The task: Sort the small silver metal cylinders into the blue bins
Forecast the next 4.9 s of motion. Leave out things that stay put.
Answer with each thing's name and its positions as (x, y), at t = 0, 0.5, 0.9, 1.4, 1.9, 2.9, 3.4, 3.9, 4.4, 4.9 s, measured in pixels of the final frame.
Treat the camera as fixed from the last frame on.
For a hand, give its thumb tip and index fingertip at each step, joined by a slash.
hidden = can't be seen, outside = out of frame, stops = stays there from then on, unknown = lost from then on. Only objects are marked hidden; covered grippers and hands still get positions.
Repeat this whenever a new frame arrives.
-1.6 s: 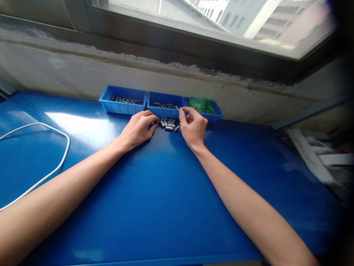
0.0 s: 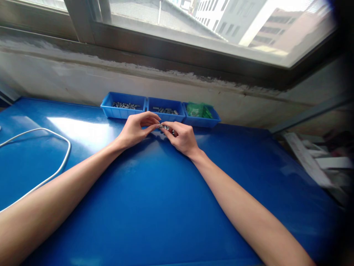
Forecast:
small silver cylinder: (161, 126) (177, 112) (175, 112) hidden hidden hidden hidden hidden hidden hidden
small silver cylinder: hidden (161, 130) (153, 127) (155, 125) (158, 126) (164, 124) (180, 113) (178, 113) (178, 114) hidden
left hand: (162, 127)/(160, 121) (159, 132)/(163, 127) (155, 127)/(157, 127) (155, 120)/(160, 116) (161, 127)/(159, 119) (162, 126)/(162, 125) (161, 133)/(166, 130) (160, 132)/(166, 130) (160, 133)/(166, 130) (157, 130)/(160, 129)
right hand: (162, 129)/(161, 125) (179, 114)/(180, 113) (175, 115)/(174, 112) (173, 118)/(170, 116) (170, 121)/(168, 118) (164, 127)/(164, 126) (180, 111)/(179, 114) (179, 112)/(179, 114) (183, 111)/(182, 113) (171, 121)/(170, 121)

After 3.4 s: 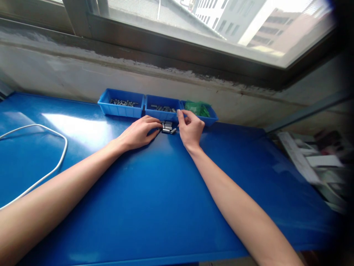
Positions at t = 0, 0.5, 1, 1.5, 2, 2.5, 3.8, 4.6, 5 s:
small silver cylinder: hidden hidden hidden (153, 127) (156, 120) (158, 125) hidden hidden hidden
small silver cylinder: hidden hidden hidden (157, 130) (157, 130) (157, 130) (153, 122) (158, 124) (173, 110)
left hand: (159, 131)/(165, 128) (158, 130)/(164, 128) (158, 130)/(164, 128) (156, 127)/(158, 127) (158, 121)/(157, 115) (161, 123)/(158, 112) (157, 117)/(155, 116) (161, 121)/(158, 124) (159, 121)/(162, 121)
right hand: (179, 110)/(178, 112) (178, 110)/(177, 112) (181, 109)/(180, 111) (169, 119)/(168, 119) (168, 123)/(165, 119) (159, 129)/(157, 124) (167, 121)/(165, 123) (160, 130)/(158, 125) (174, 114)/(175, 111)

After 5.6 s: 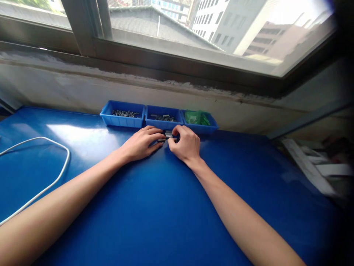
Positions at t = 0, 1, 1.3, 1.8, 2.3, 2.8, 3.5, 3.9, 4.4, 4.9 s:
small silver cylinder: (174, 137) (170, 126) (170, 118) hidden hidden hidden hidden hidden hidden hidden
small silver cylinder: hidden hidden (161, 132) (157, 134) (157, 134) (174, 119) hidden hidden hidden hidden
small silver cylinder: hidden hidden hidden hidden hidden (159, 134) (158, 129) (152, 129) (155, 134) (172, 118)
left hand: (163, 143)/(166, 139) (163, 141)/(163, 140) (161, 135)/(160, 133) (159, 130)/(153, 127) (158, 127)/(155, 127) (159, 138)/(160, 135) (156, 130)/(158, 129) (154, 123)/(154, 121) (158, 127)/(156, 129) (157, 134)/(159, 131)
right hand: (174, 138)/(173, 135) (173, 122)/(176, 121) (171, 120)/(175, 115) (161, 134)/(157, 127) (159, 133)/(157, 131) (175, 119)/(175, 119) (170, 125)/(168, 121) (161, 135)/(159, 130) (157, 138)/(156, 132) (174, 121)/(174, 119)

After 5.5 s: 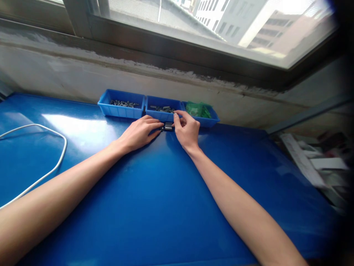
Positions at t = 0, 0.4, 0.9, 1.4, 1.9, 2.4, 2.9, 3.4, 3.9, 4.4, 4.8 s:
small silver cylinder: (163, 129) (160, 125) (157, 121) (159, 125) (175, 110) hidden hidden hidden hidden hidden hidden
small silver cylinder: hidden hidden hidden hidden hidden hidden (161, 126) (159, 122) (164, 116) (174, 111) (173, 110)
left hand: (160, 130)/(164, 126) (158, 130)/(157, 130) (157, 121)/(160, 117) (161, 122)/(158, 105) (167, 142)/(174, 133) (163, 135)/(165, 133) (158, 129)/(162, 125) (159, 119)/(156, 114) (158, 116)/(156, 118) (159, 132)/(163, 128) (159, 131)/(163, 128)
right hand: (175, 113)/(173, 113) (174, 114)/(172, 113) (173, 116)/(170, 113) (158, 129)/(155, 124) (176, 112)/(174, 110) (177, 120)/(172, 120) (166, 129)/(159, 123) (161, 129)/(157, 121) (165, 120)/(165, 117) (175, 113)/(175, 106) (173, 114)/(173, 109)

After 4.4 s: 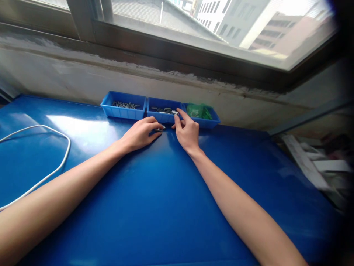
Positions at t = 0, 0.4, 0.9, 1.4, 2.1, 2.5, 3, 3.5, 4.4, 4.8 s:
small silver cylinder: (161, 130) (162, 130) (160, 122) (159, 126) (173, 113) hidden hidden hidden hidden hidden
small silver cylinder: hidden hidden hidden hidden (162, 130) (161, 130) (156, 123) (157, 126) (176, 113) (176, 113)
left hand: (161, 133)/(164, 130) (161, 132)/(164, 129) (161, 121)/(160, 120) (161, 120)/(158, 118) (159, 131)/(165, 128) (160, 130)/(163, 128) (154, 118)/(158, 117) (157, 120)/(161, 118) (161, 119)/(161, 126) (162, 120)/(161, 127)
right hand: (176, 115)/(176, 108) (175, 116)/(174, 110) (163, 129)/(161, 121) (160, 129)/(159, 125) (175, 115)/(173, 112) (173, 117)/(170, 116) (170, 120)/(166, 118) (159, 132)/(158, 122) (178, 114)/(177, 114) (176, 114)/(175, 113)

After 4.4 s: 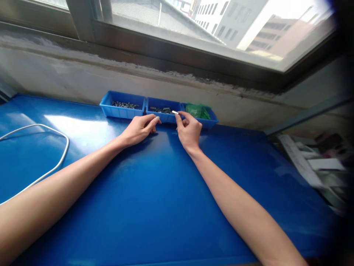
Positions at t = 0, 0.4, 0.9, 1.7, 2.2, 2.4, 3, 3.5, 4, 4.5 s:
left hand: (160, 119)/(160, 125) (161, 120)/(160, 127) (161, 120)/(160, 127) (147, 128)/(141, 130) (148, 133)/(145, 135) (149, 133)/(144, 135) (149, 133)/(146, 136) (149, 133)/(148, 137) (149, 133)/(147, 138) (151, 122)/(158, 110)
right hand: (176, 113)/(176, 113) (174, 114)/(174, 113) (172, 118)/(172, 111) (165, 127)/(175, 137) (162, 131)/(169, 140) (162, 131)/(169, 141) (162, 131)/(170, 140) (161, 131)/(170, 141) (162, 131)/(171, 139) (176, 121)/(174, 113)

